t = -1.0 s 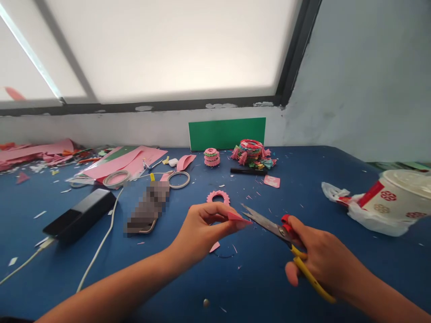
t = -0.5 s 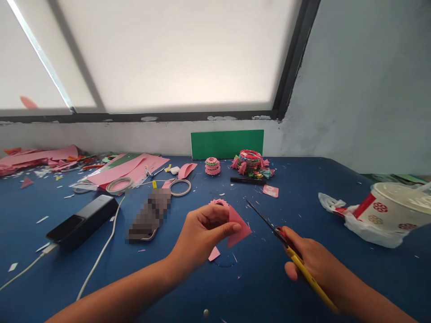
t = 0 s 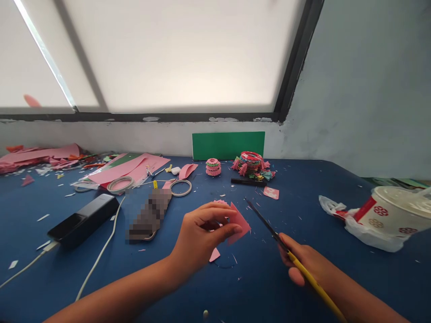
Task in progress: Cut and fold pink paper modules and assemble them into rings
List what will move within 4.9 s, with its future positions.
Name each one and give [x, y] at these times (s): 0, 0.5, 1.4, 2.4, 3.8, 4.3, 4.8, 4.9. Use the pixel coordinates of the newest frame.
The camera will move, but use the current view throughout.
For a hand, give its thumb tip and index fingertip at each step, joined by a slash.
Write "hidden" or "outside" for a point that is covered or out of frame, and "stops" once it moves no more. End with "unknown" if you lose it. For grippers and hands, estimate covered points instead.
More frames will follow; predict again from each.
scissors with red and yellow handles: [284, 247] [278, 261] [277, 261] [279, 249] [284, 220] stops
small folded pink paper piece: [239, 223] [241, 226] [241, 228] [242, 229] [247, 231] [240, 235] [243, 244] [243, 244]
left hand: [241, 229]/[240, 218] [246, 234]/[244, 221] [245, 231]/[242, 225] [246, 231]/[242, 226] [250, 230]/[251, 235] [243, 241]/[241, 241] [233, 238]/[237, 239] [234, 240]/[240, 243]
right hand: [276, 257]/[285, 263] [266, 265]/[279, 280] [263, 270]/[272, 279] [270, 256]/[278, 268] [265, 230]/[261, 238] [239, 234]/[240, 230] [249, 238]/[244, 241] [252, 242]/[245, 245]

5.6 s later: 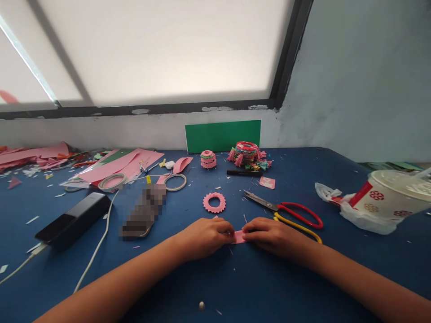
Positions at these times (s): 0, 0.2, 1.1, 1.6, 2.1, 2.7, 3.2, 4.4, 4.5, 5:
small folded pink paper piece: [239, 237] [241, 237] [241, 237] [242, 237] [239, 235] [237, 238] [243, 227] [245, 234] [240, 231] [243, 244]
left hand: [227, 239]/[235, 244] [227, 239]/[235, 245] [226, 239]/[235, 244] [216, 243]/[237, 239] [232, 237]/[234, 229] [238, 241]/[233, 235] [247, 229]/[254, 237] [240, 249]/[250, 235] [240, 255]/[249, 224] [236, 245]/[241, 246]
right hand: [253, 240]/[240, 242] [256, 241]/[244, 243] [258, 242]/[246, 245] [257, 242]/[244, 237] [251, 236]/[244, 230] [243, 239]/[241, 236] [255, 239]/[249, 244] [245, 234]/[244, 242] [247, 236]/[245, 240] [247, 248]/[242, 253]

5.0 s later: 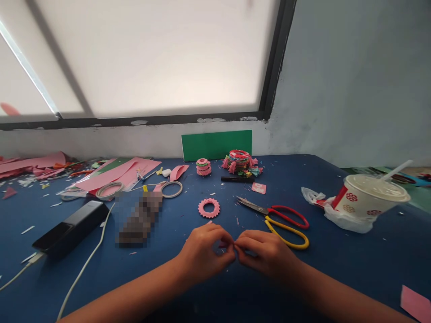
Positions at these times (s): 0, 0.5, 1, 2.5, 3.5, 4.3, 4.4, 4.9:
scissors with red and yellow handles: [269, 213] [269, 213] [269, 213] [264, 213] [263, 207] [266, 231] stops
small folded pink paper piece: [234, 246] [234, 240] [237, 236] [227, 241] [220, 236] [222, 227] stops
left hand: [228, 247]/[232, 248] [221, 229]/[224, 224] [232, 243]/[236, 242] [229, 224]/[234, 232] [228, 224]/[233, 238] [222, 232]/[230, 239] stops
right hand: [238, 249]/[234, 254] [246, 242]/[243, 250] [247, 237]/[243, 238] [259, 213]/[267, 224] [266, 221]/[263, 207] [264, 269]/[266, 229] stops

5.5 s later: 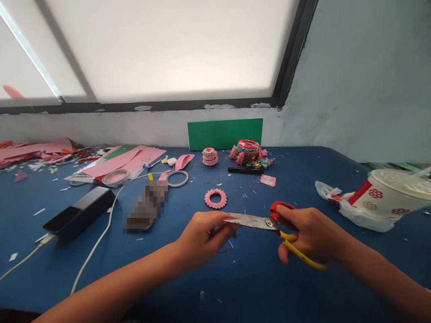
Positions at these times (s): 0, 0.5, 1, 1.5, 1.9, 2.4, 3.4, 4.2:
scissors with red and yellow handles: [277, 225] [277, 225] [274, 206] [270, 205] stops
small folded pink paper piece: [230, 219] [231, 222] [226, 217] [231, 225] [235, 233] [232, 226] [243, 230] [239, 233]
left hand: [233, 226]/[239, 236] [235, 224]/[239, 235] [241, 220]/[231, 228] [246, 230]/[242, 229] [248, 241]/[240, 245] [238, 223]/[241, 238] [238, 227]/[235, 231] [234, 228]/[229, 229]
right hand: [270, 256]/[278, 228] [269, 243]/[282, 231] [273, 216]/[284, 213] [255, 215]/[255, 220] [239, 237]/[234, 233] [242, 228]/[236, 213] [243, 219]/[244, 223] [245, 227]/[246, 232]

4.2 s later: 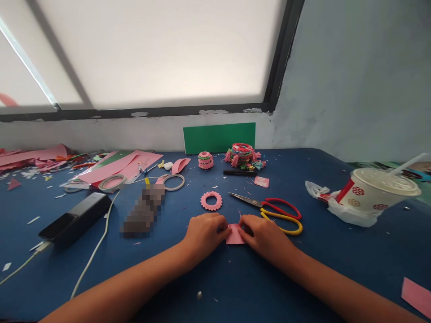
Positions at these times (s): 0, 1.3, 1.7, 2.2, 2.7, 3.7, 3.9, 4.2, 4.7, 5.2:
left hand: [229, 229]/[225, 231] [230, 241]/[234, 241] [230, 242]/[234, 241] [236, 265]/[239, 238] [234, 258]/[235, 243] [224, 248]/[235, 241] [223, 249]/[234, 240] [227, 256]/[236, 236] [233, 247]/[227, 248] [235, 239]/[235, 240]
right hand: [240, 227]/[242, 232] [242, 236]/[234, 238] [241, 236]/[232, 238] [242, 242]/[231, 235] [248, 274]/[234, 228] [247, 258]/[233, 232] [247, 258]/[232, 232] [246, 255]/[232, 235] [242, 240]/[239, 245] [239, 235]/[241, 239]

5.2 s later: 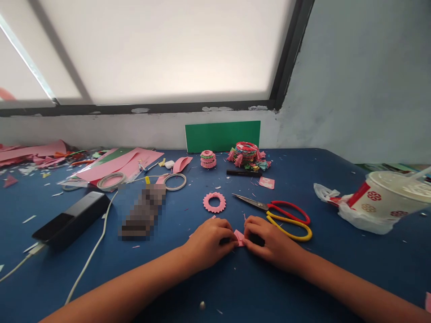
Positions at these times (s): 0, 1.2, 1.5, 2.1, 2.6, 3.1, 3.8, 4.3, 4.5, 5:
left hand: [240, 244]/[239, 244] [234, 254]/[231, 253] [234, 257]/[237, 251] [238, 264]/[235, 256] [231, 265]/[232, 257] [236, 246]/[234, 249] [234, 240]/[236, 237] [238, 242]/[239, 239] stops
right hand: [244, 240]/[247, 245] [245, 241]/[248, 245] [244, 240]/[247, 244] [251, 247]/[241, 247] [260, 253]/[254, 256] [247, 245]/[245, 248] [244, 238]/[247, 243] [240, 237]/[247, 242] [240, 236]/[246, 243] [241, 236]/[249, 239]

